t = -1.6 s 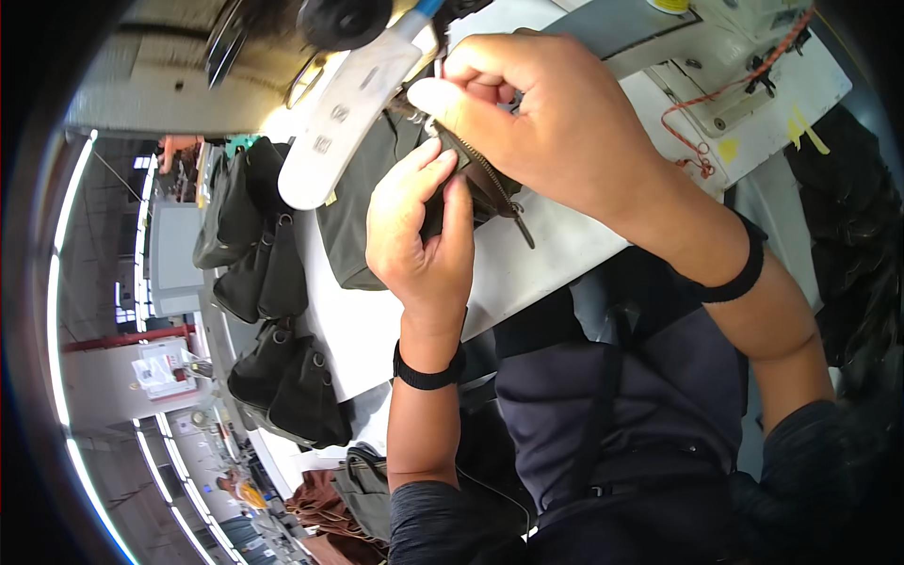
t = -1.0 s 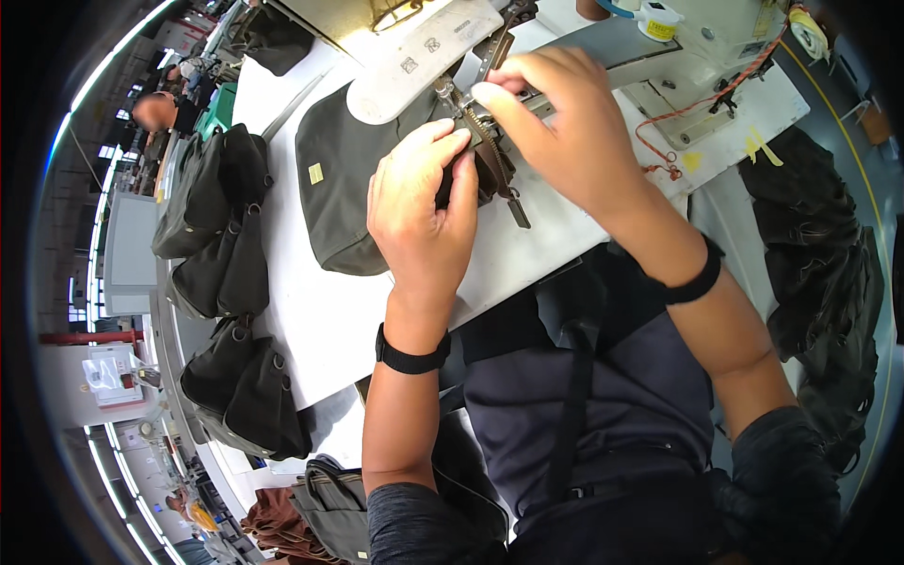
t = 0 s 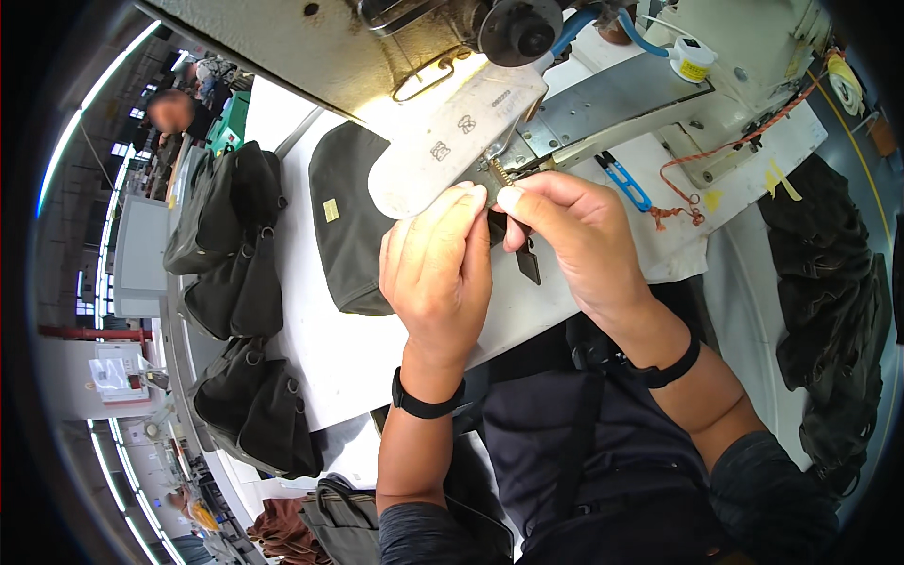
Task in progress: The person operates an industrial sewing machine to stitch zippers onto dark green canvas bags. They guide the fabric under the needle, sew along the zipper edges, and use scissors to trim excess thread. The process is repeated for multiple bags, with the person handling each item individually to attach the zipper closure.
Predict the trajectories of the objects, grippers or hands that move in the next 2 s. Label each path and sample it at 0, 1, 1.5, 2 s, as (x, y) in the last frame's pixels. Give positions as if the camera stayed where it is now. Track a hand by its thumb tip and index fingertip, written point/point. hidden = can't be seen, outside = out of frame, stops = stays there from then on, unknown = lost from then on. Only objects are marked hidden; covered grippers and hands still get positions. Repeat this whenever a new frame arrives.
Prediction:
left hand: (478, 211)/(478, 193) (464, 197)/(466, 179) (460, 194)/(464, 175) (465, 191)/(473, 170)
right hand: (511, 197)/(496, 210) (514, 180)/(500, 197) (513, 176)/(495, 194) (513, 184)/(510, 206)

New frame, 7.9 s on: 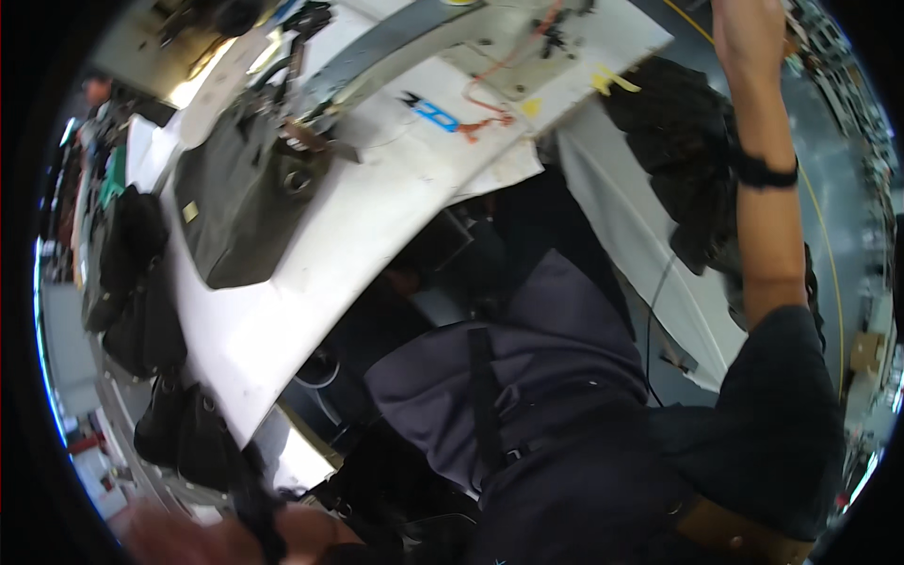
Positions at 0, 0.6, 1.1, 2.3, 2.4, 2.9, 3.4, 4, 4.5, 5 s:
dark green canvas bag with zipper: (247, 191) (231, 210) (266, 263) (322, 254) (325, 253) (332, 261) (323, 267) (294, 272) (306, 279) (318, 271)
left hand: (119, 433)/(109, 409) (260, 115)/(270, 105) (268, 157)/(281, 161) (249, 171)/(235, 172) (253, 170)/(243, 165) (252, 177)/(246, 170) (273, 174)/(274, 174) (260, 173)/(258, 179) (279, 147)/(272, 174) (272, 169)/(276, 167)
right hand: outside (288, 104)/(293, 130) (317, 160)/(315, 119) (399, 92)/(390, 88) (394, 106)/(384, 107) (341, 152)/(332, 158) (313, 152)/(314, 167) (295, 161)/(285, 183) (292, 172)/(284, 187) (300, 157)/(288, 165)

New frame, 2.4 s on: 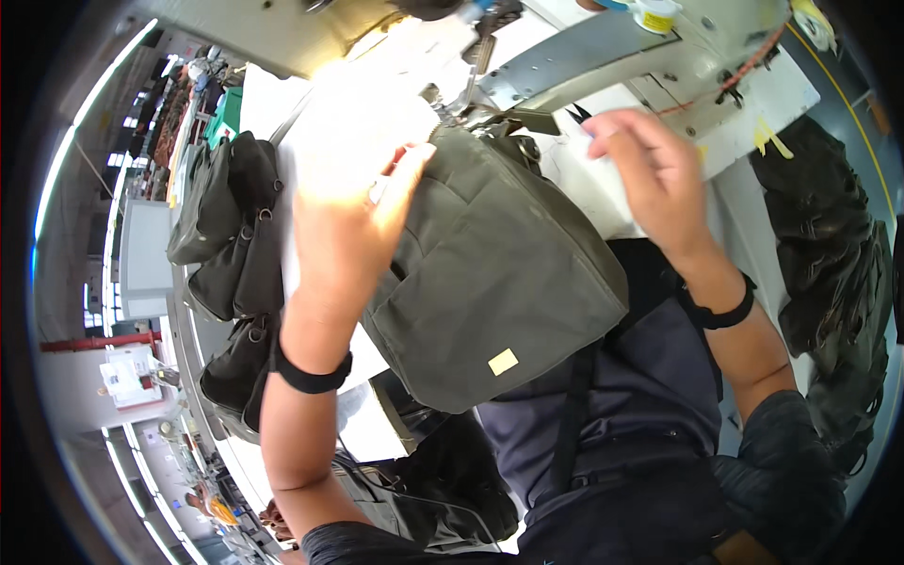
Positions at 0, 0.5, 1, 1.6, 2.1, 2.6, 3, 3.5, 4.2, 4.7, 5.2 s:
dark green canvas bag with zipper: (487, 268) (489, 273) (479, 278) (447, 278) (456, 286) (473, 282) (487, 280) (482, 274) (497, 268) (501, 258) (499, 256)
left hand: (417, 156)/(404, 146) (411, 159)/(405, 151) (436, 162)/(434, 158) (422, 157)/(416, 161) (447, 134)/(432, 159) (435, 155)/(436, 151) (430, 148)/(438, 142) (439, 140)/(444, 140) (443, 146)/(442, 143) (461, 154)/(453, 147) (459, 154)/(438, 152)
right hand: (591, 129)/(576, 124) (521, 161)/(503, 158) (493, 154)/(487, 168) (473, 162)/(451, 177) (465, 170)/(447, 179) (479, 158)/(458, 158) (486, 152)/(478, 161) (493, 141)/(496, 159) (502, 130)/(527, 114) (500, 115)/(522, 100) (495, 101)/(508, 100)

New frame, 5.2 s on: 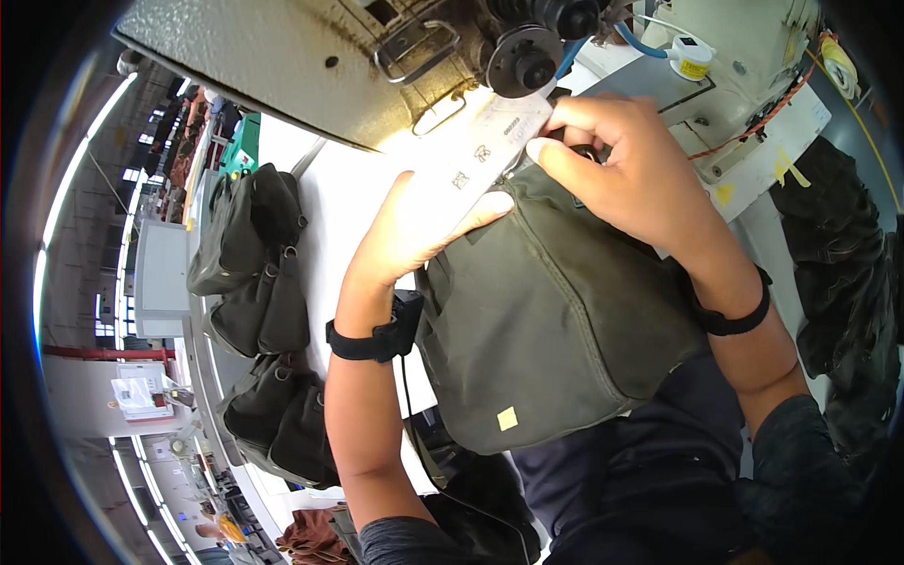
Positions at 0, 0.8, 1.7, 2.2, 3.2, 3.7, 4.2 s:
dark green canvas bag with zipper: (551, 311) (549, 307) (536, 301) (532, 301) (433, 266) (426, 265) (418, 251)
left hand: (507, 203)/(484, 200) (501, 202)/(493, 159) (493, 197)/(472, 147) (504, 196)/(478, 165) (512, 293)/(482, 218) (485, 286)/(499, 199) (485, 264)/(490, 197)
right hand: (548, 153)/(559, 152) (538, 157)/(548, 155) (540, 165)/(551, 163) (538, 162)/(549, 160) (532, 268)/(533, 255) (544, 169)/(548, 164) (514, 149)/(535, 153)

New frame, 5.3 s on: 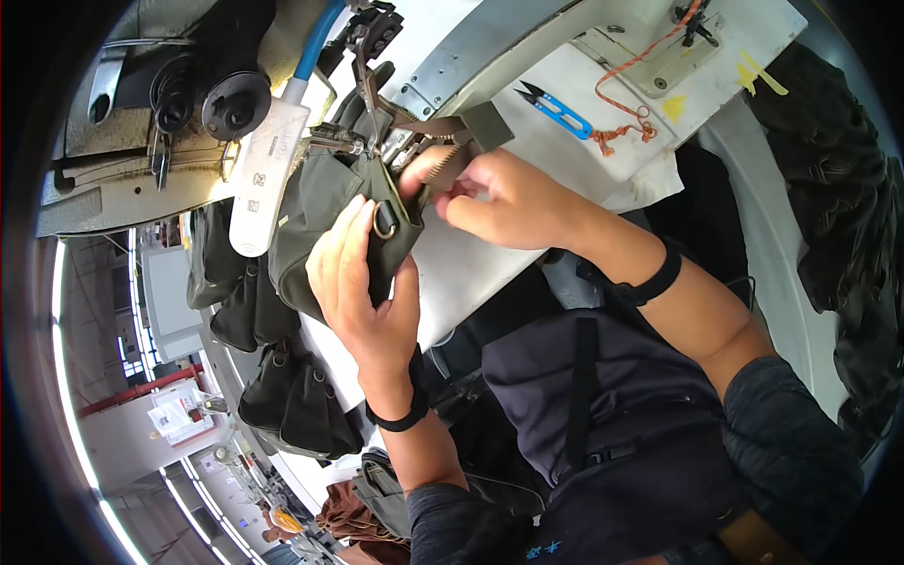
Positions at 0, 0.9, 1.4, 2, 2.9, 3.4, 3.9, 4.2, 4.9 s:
dark green canvas bag with zipper: (339, 219) (352, 240) (348, 245) (349, 249) (349, 239) (345, 236) (347, 229) (341, 228) (343, 218)
left hand: (395, 257)/(371, 204) (433, 242)/(383, 202) (419, 224)/(376, 200) (430, 220)/(393, 210) (403, 186)/(394, 192) (383, 173)/(378, 174) (380, 166)/(377, 164) (367, 165)/(366, 162) (428, 230)/(412, 191)
right hand: (450, 208)/(429, 204) (454, 228)/(444, 217) (438, 199)/(418, 192) (446, 201)/(419, 196) (422, 176)/(410, 181) (413, 165)/(418, 179) (435, 190)/(434, 184) (421, 188)/(423, 186) (432, 189)/(416, 177)

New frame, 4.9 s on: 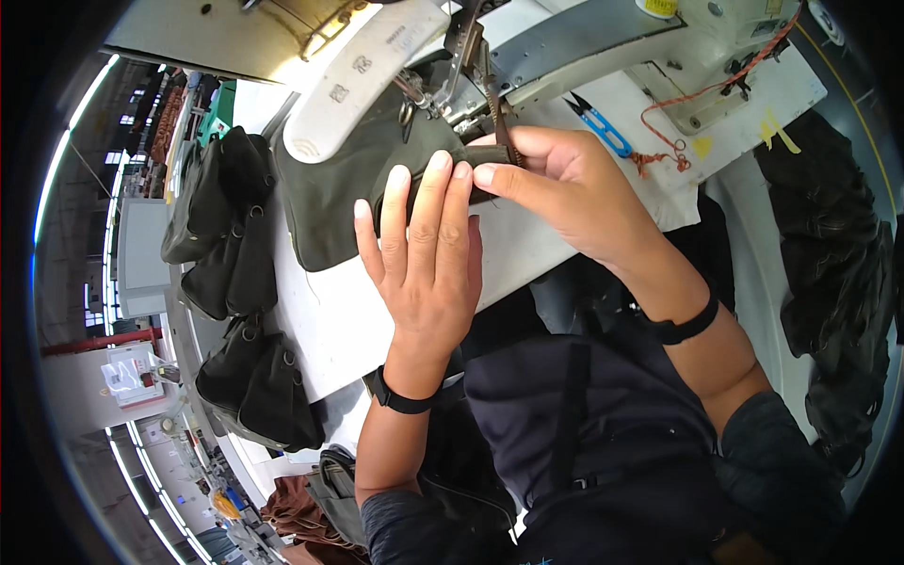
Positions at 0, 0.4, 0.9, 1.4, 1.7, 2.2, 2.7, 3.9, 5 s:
dark green canvas bag with zipper: (374, 181) (380, 177) (372, 165) (373, 158) (377, 159) (375, 153) (368, 153) (360, 157) (361, 150)
left hand: (457, 214)/(458, 167) (451, 204)/(455, 156) (446, 194)/(436, 134) (449, 196)/(435, 128) (445, 190)/(445, 133) (444, 185)/(445, 131) (441, 190)/(442, 130) (433, 196)/(435, 135) (433, 192)/(440, 136)
right hand: (482, 169)/(461, 155) (481, 161)/(458, 158) (471, 122)/(464, 147) (471, 102)/(499, 149) (481, 102)/(509, 138) (482, 94)/(510, 129) (490, 84)/(509, 96) (488, 139)/(469, 107) (492, 139)/(467, 104)

